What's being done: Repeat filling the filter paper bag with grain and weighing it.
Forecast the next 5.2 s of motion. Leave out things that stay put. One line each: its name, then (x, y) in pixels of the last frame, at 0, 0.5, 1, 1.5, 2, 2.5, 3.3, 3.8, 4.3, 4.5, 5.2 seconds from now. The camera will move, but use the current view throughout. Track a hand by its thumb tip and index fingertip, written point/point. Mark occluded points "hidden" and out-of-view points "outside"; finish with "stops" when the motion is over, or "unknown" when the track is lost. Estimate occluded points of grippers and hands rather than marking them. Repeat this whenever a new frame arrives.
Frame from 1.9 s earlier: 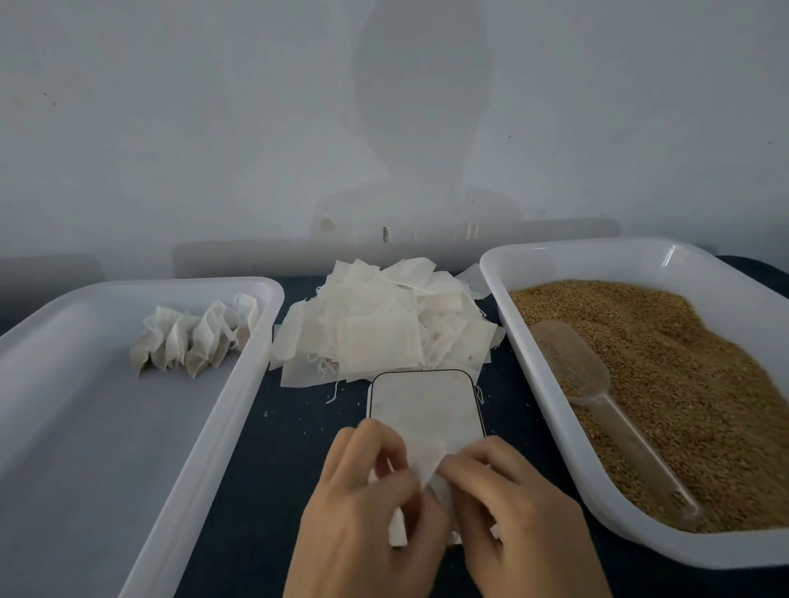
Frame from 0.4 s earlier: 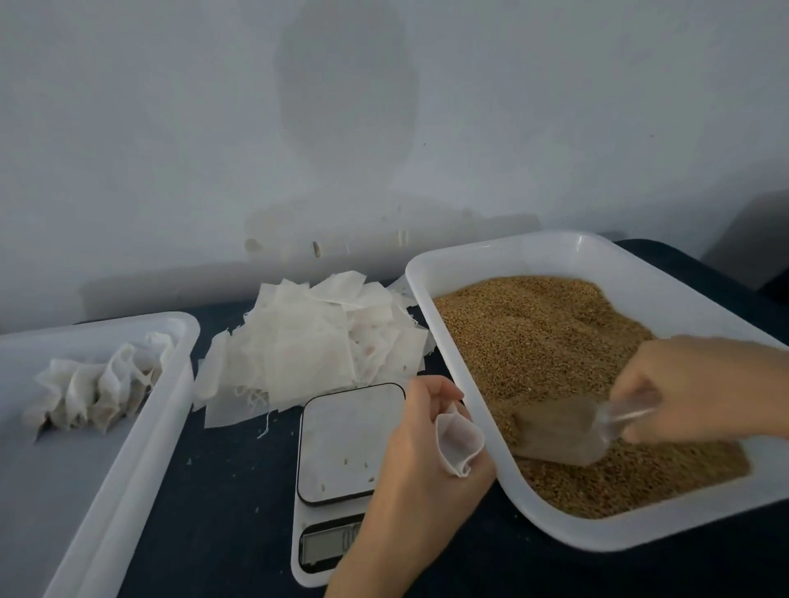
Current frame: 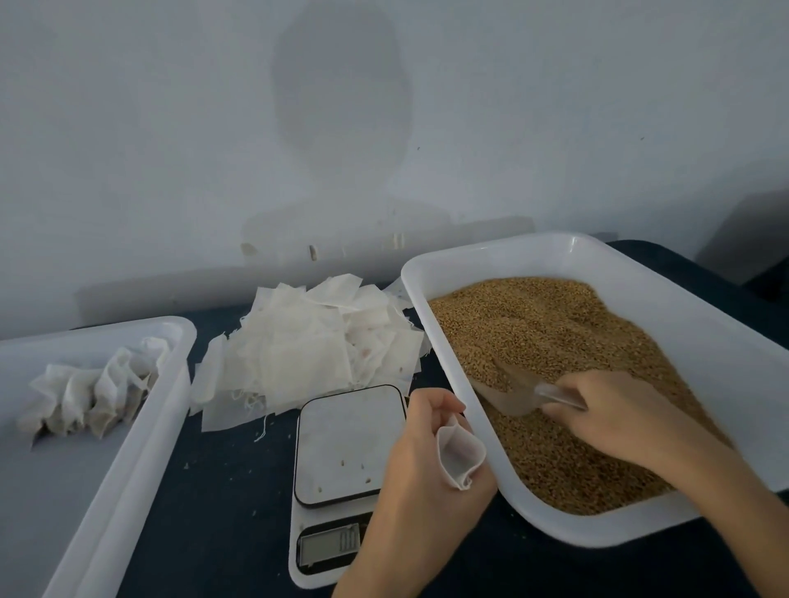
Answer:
clear plastic scoop: (533, 392) (582, 389) (598, 382) (520, 379) (477, 351) (454, 351) (451, 353) (513, 347) (520, 352) (519, 357) (516, 360)
white filter paper bag: (459, 456) (443, 446) (430, 439) (388, 394) (386, 398) (371, 402) (353, 399) (344, 408) (325, 400) (345, 403) (300, 441)
left hand: (493, 460)/(471, 412) (471, 454)/(454, 401) (456, 445)/(441, 396) (420, 394)/(395, 355) (413, 399)/(386, 360) (401, 406)/(373, 364) (384, 392)/(355, 363) (391, 400)/(339, 347) (320, 406)/(322, 347) (362, 396)/(347, 354) (220, 409)/(213, 377)
right hand: (533, 405)/(537, 406) (600, 406)/(603, 412) (618, 410)/(609, 403) (568, 388)/(514, 348) (489, 357)/(471, 346) (465, 350)/(454, 346) (466, 356)/(451, 351) (513, 381)/(515, 355) (521, 388)/(524, 362) (519, 389)/(523, 363) (516, 392)/(520, 367)

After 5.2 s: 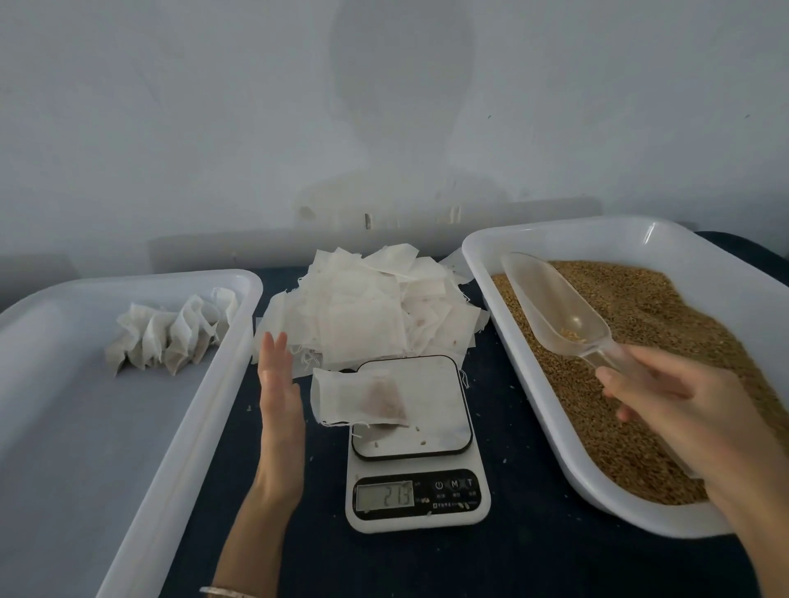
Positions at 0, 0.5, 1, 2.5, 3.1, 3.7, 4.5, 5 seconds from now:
clear plastic scoop: (592, 342) (590, 344) (633, 389) (540, 331) (540, 334) (533, 329) (607, 318) (609, 358)
white filter paper bag: (360, 398) (360, 398) (359, 399) (414, 403) (415, 405) (415, 404) (409, 396) (449, 397)
left hand: (289, 358)/(282, 329) (293, 382)/(273, 344) (311, 385)/(323, 387) (399, 343)/(402, 353) (402, 345)/(402, 355) (400, 345)/(403, 353) (405, 335)/(404, 341) (281, 406)/(305, 411)
right hand: (593, 374)/(601, 348) (590, 379)/(595, 357) (650, 416)/(637, 402) (593, 344)/(518, 302) (544, 339)/(515, 301) (537, 335)/(523, 320) (632, 358)/(618, 332) (612, 392)/(613, 362)

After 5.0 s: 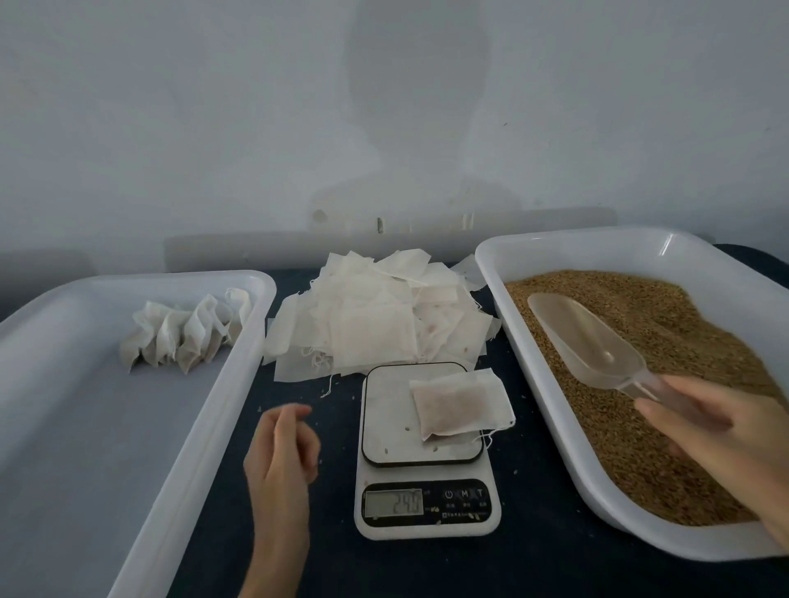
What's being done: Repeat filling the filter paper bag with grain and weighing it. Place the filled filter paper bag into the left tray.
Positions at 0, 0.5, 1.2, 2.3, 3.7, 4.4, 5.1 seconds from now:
clear plastic scoop: (625, 371) (619, 379) (571, 369) stops
white filter paper bag: (461, 404) (461, 404) (493, 403) (129, 340) (109, 334) stops
white filter paper bag: hidden hidden hidden hidden (311, 329) (421, 420) (405, 403)
left hand: (292, 408)/(316, 414) (282, 420)/(307, 425) (483, 388)/(476, 354) (124, 343)/(126, 359) (328, 333)/(335, 332) (400, 436)/(396, 462) (420, 412)/(418, 424)
right hand: (628, 406)/(630, 376) (631, 411)/(630, 389) (512, 345)/(504, 313) (303, 364)/(294, 310) (426, 306)/(440, 259) (455, 417)/(439, 408) (407, 428)/(400, 421)

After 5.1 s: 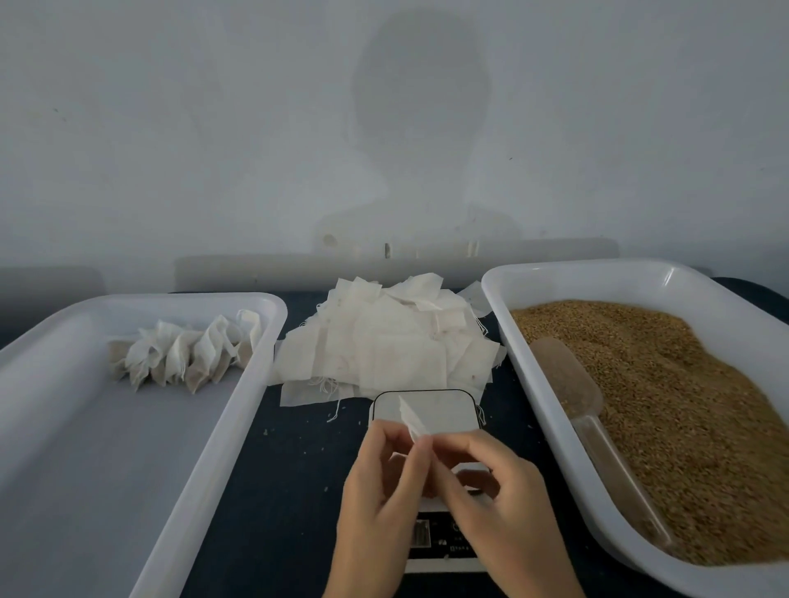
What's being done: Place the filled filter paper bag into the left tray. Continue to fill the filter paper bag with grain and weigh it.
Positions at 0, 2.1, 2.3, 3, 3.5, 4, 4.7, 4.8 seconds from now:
clear plastic scoop: (586, 415) (586, 415) (586, 415) (680, 374) (611, 332) (598, 376) (645, 370) (636, 370)
white filter paper bag: (415, 432) (462, 509) (457, 491) (413, 477) (430, 487) (429, 494) (463, 466) (465, 446)
left hand: (431, 441)/(429, 453) (511, 536)/(500, 470) (488, 531)/(465, 453) (443, 491)/(430, 445) (478, 526)/(460, 439) (483, 495)/(471, 455) (492, 479)/(470, 437) (494, 461)/(471, 414)
right hand: (417, 457)/(411, 450) (540, 560)/(462, 534) (552, 389)/(531, 387) (680, 364)/(715, 388) (615, 342)/(630, 371) (603, 377)/(630, 411) (645, 400)/(644, 396) (652, 410)/(635, 398)

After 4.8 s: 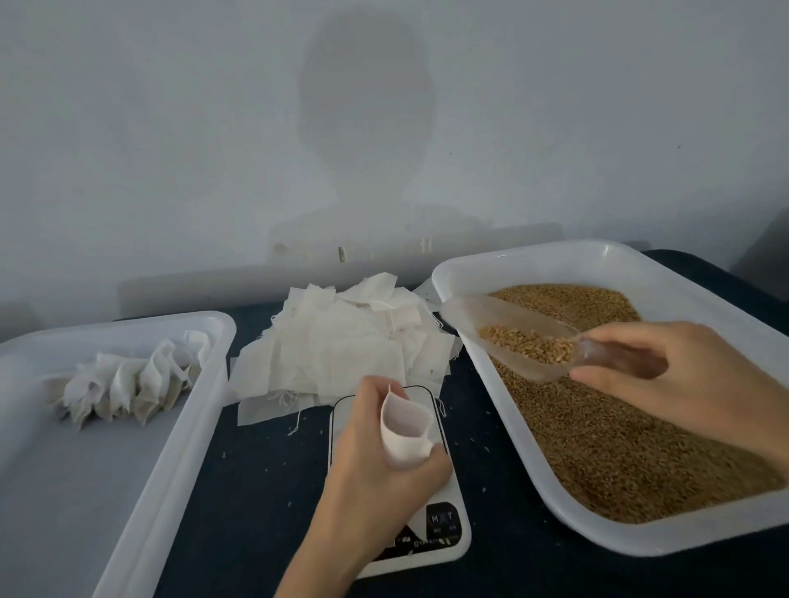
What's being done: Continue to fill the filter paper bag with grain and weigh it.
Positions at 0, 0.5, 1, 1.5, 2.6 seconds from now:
clear plastic scoop: (561, 349) (487, 382) (473, 361) (450, 361) (579, 354)
white filter paper bag: (407, 444) (382, 434) (395, 424) (388, 430) (369, 434)
left hand: (440, 453)/(414, 411) (406, 450)/(390, 400) (421, 439)/(402, 395) (414, 443)/(396, 404) (319, 428)/(300, 361)
right hand: (576, 385)/(564, 375) (502, 405)/(472, 384) (473, 386)/(476, 374) (454, 357)/(465, 337) (571, 373)/(583, 378)

